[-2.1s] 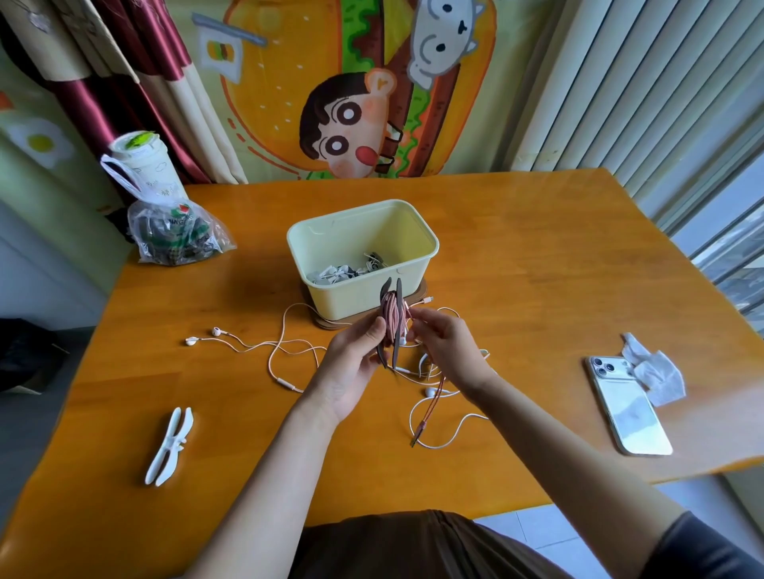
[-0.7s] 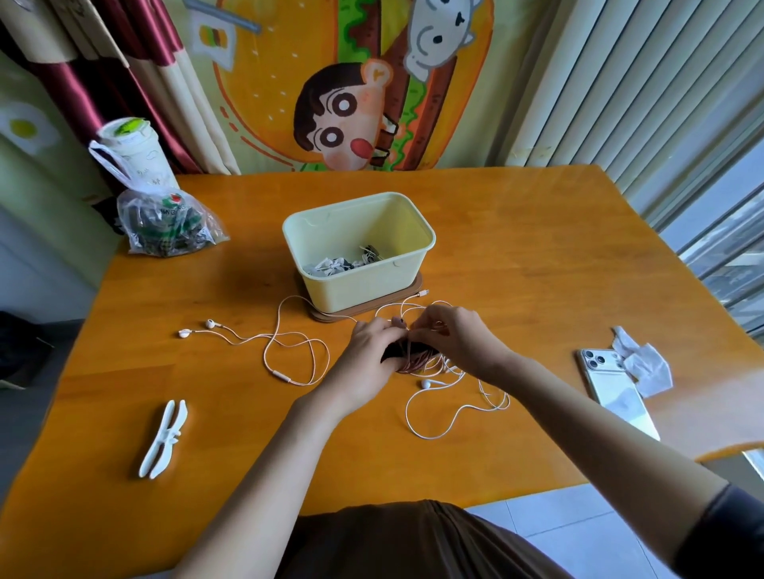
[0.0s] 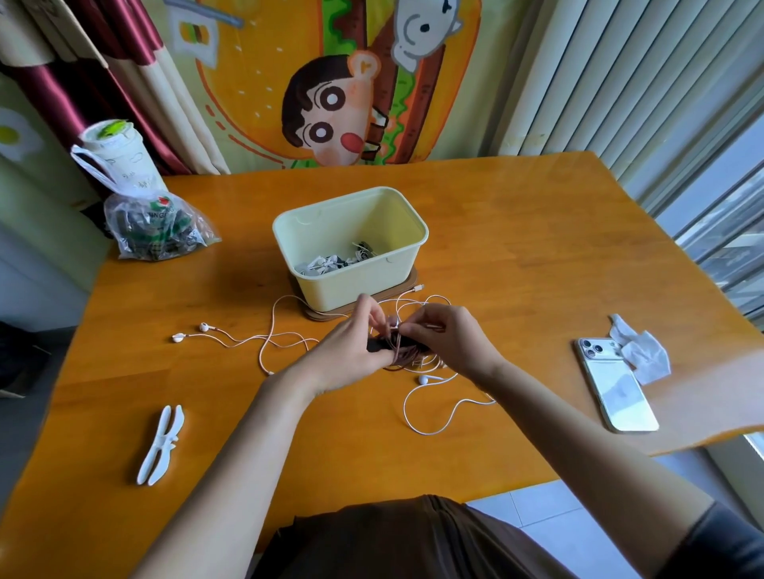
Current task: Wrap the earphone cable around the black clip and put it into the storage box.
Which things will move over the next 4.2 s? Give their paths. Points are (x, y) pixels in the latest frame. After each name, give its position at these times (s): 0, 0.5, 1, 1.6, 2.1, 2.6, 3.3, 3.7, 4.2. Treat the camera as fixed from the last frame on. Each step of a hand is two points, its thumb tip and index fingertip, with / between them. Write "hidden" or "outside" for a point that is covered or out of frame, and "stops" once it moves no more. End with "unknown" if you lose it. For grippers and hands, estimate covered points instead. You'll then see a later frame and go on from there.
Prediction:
black clip with pink earphones: (398, 345) (396, 321) (394, 325) (394, 327) (388, 324) (389, 325) (392, 339) (386, 349) (382, 339)
left hand: (397, 349)/(388, 323) (403, 312)/(405, 308) (392, 324)/(397, 318) (390, 326)/(398, 315) (388, 330)/(392, 312) (384, 327)/(393, 303) (388, 336)/(404, 308) (381, 343)/(390, 327) (375, 334)/(385, 326)
right hand: (398, 327)/(403, 333) (412, 307)/(413, 317) (409, 311)/(414, 312) (405, 311)/(409, 311) (403, 313)/(413, 308) (414, 322)/(404, 316) (416, 332)/(412, 324) (418, 323)/(415, 320) (396, 335)/(393, 326)

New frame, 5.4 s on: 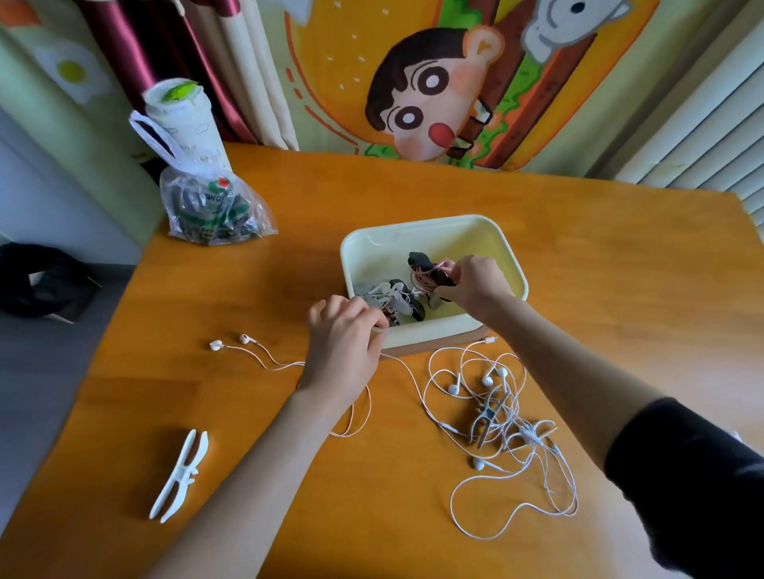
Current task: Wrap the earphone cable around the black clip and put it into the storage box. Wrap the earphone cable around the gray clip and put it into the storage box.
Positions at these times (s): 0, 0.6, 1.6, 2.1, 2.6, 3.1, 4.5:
black clip with pink earphones: (431, 273) (416, 292) (424, 294) stops
white earphones: (525, 460) (525, 460) (525, 460) (532, 472) (540, 497) (530, 480) (509, 463)
left hand: (382, 335)/(381, 328) (380, 333)/(384, 324) (384, 437)/(400, 402) (417, 390)/(423, 385) (451, 357)/(465, 393) (507, 356)/(505, 380) (464, 399)/(467, 375)
right hand: (439, 288)/(452, 284) (428, 292)/(435, 297) (454, 422)/(457, 415) (493, 341)/(494, 343) (543, 313)/(544, 318) (517, 369)/(512, 359) (518, 390)/(524, 374)

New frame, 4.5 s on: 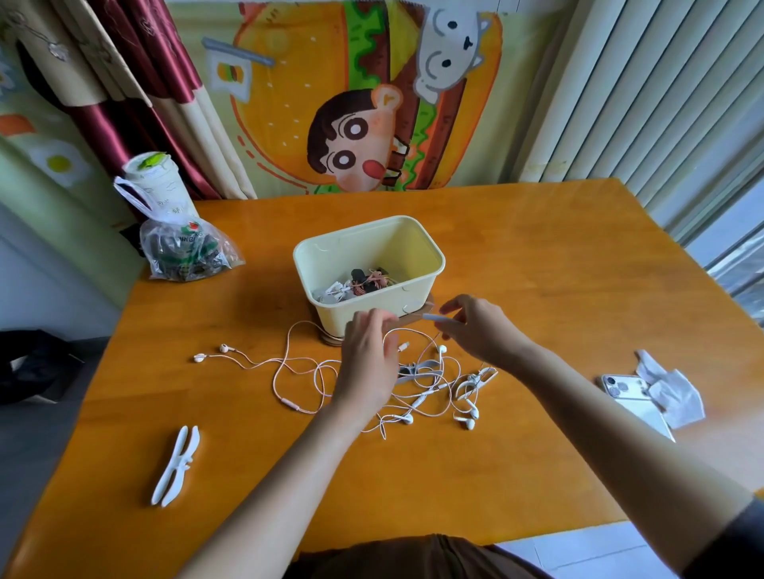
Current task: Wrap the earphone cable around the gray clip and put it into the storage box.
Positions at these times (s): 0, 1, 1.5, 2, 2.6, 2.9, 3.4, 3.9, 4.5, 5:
white earphones: (448, 388) (444, 358) (437, 357) (438, 359) (413, 360) (423, 354) (437, 338) (515, 291) (462, 382) (455, 384)
left hand: (393, 333)/(393, 315) (396, 335)/(409, 355) (415, 319)/(429, 327) (424, 354)/(414, 306) (360, 354)/(364, 355) (424, 365)/(423, 328) (361, 330)/(374, 346) (462, 322)/(467, 335) (452, 360)/(448, 368) (426, 375)/(429, 392)
right hand: (433, 319)/(439, 311) (494, 260)/(484, 241) (429, 338)/(424, 342) (444, 340)/(443, 347) (466, 353)/(469, 366) (420, 339)/(423, 352) (507, 334)/(504, 343) (582, 244)/(589, 239) (492, 358)/(475, 364) (473, 384)/(467, 348)

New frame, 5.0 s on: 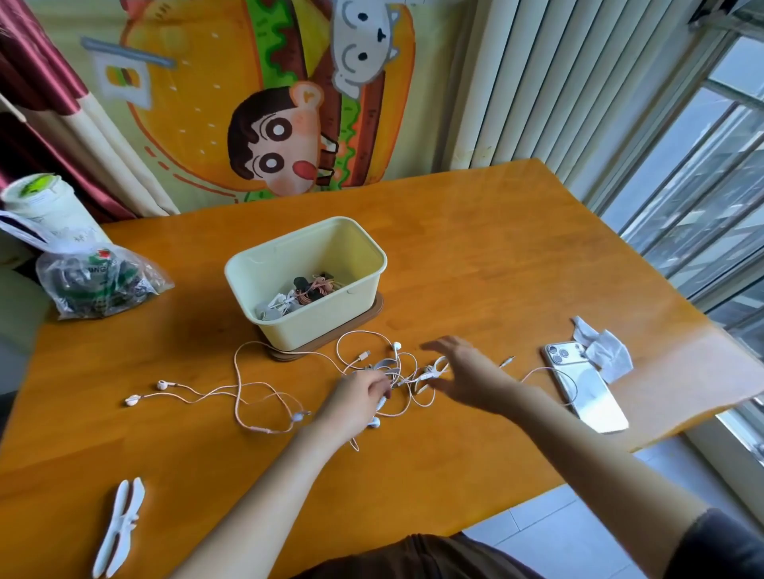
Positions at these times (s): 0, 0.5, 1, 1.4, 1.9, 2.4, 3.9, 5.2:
gray clip: (382, 368) (382, 368) (382, 368) (382, 368) (382, 376) (375, 380) (424, 374) (410, 357)
white earphones: (412, 380) (454, 354) (434, 376) (444, 371) (449, 382) (448, 379) (475, 360) (468, 357)
left hand: (381, 377)/(387, 393) (374, 386)/(381, 403) (391, 373)/(402, 380) (388, 361)/(384, 352) (375, 381)/(364, 376) (364, 382)/(358, 370) (429, 375)/(439, 374) (395, 344)/(423, 355)
right hand: (427, 377)/(418, 342) (444, 363)/(434, 373) (408, 396)/(389, 381) (408, 385)/(404, 403) (431, 395)/(426, 411) (431, 388)/(425, 402) (435, 357)/(441, 365) (415, 357)/(411, 362)

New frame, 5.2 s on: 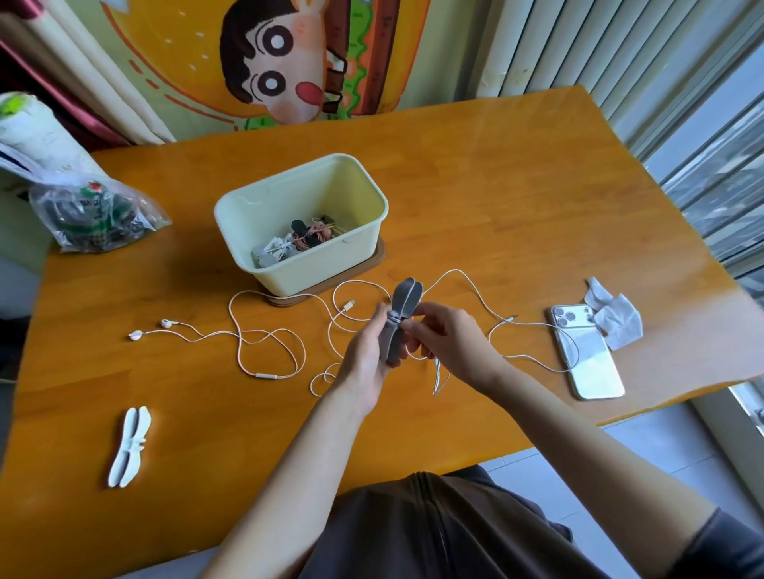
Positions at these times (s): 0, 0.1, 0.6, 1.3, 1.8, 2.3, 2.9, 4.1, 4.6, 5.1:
gray clip: (399, 318) (390, 324) (365, 343) (387, 338) (386, 298) (369, 296) (346, 292) (339, 294) (373, 337) (368, 321)
white earphones: (460, 322) (450, 325) (429, 332) (421, 320) (420, 291) (393, 304) (359, 323) (352, 322) (382, 330) (372, 314)
left hand: (384, 304)/(413, 316) (372, 304)/(399, 314) (360, 342)/(362, 335) (382, 340)/(387, 330) (384, 299)/(388, 290) (368, 295)/(373, 282) (343, 301)/(341, 295) (342, 296)/(340, 284) (368, 343)/(373, 328) (369, 320)/(375, 298)
right hand: (403, 319)/(400, 324) (391, 324)/(391, 333) (358, 347)/(360, 350) (397, 297)/(401, 298) (420, 285)/(419, 297) (385, 303)/(386, 322) (365, 330)/(358, 346) (365, 332)/(359, 353) (394, 289)/(388, 307) (383, 310)/(385, 341)

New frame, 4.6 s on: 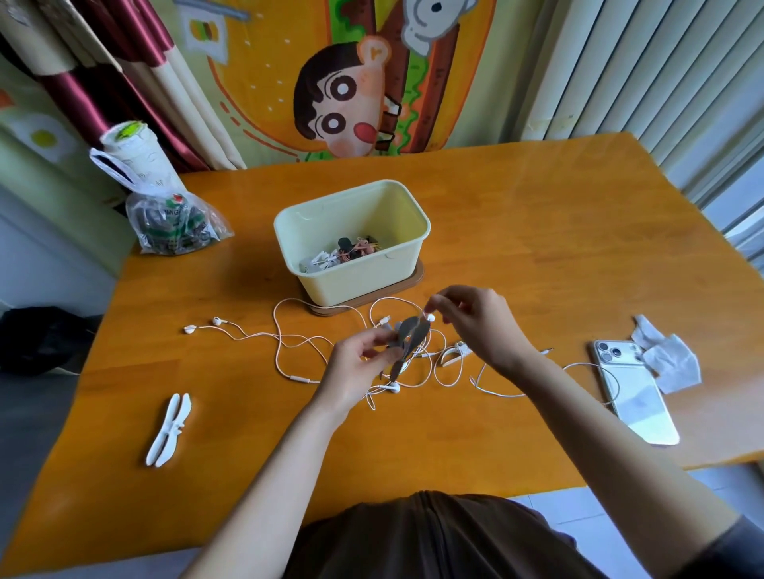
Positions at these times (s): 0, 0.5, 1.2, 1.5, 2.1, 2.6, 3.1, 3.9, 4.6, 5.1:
gray clip: (408, 341) (406, 316) (380, 314) (405, 344) (412, 323) (378, 304) (389, 336) (397, 305) (409, 336) (400, 305)
white earphones: (418, 334) (410, 314) (375, 322) (401, 334) (414, 318) (382, 311) (383, 328) (399, 304) (405, 330) (401, 303)
left hand: (403, 347)/(408, 332) (408, 314)/(415, 297) (375, 324)/(371, 311) (396, 355)/(398, 341) (418, 323)/(419, 310) (379, 306)/(379, 293) (388, 342)/(386, 329) (394, 306)/(403, 286) (402, 342)/(406, 329) (395, 312)/(402, 289)
right hand: (432, 294)/(425, 312) (420, 315)/(420, 344) (397, 340)/(386, 342) (442, 306)/(425, 311) (426, 317)/(422, 328) (398, 344)/(397, 358) (413, 322)/(412, 335) (411, 323)/(409, 351) (429, 300)/(421, 318) (417, 324)/(418, 350)

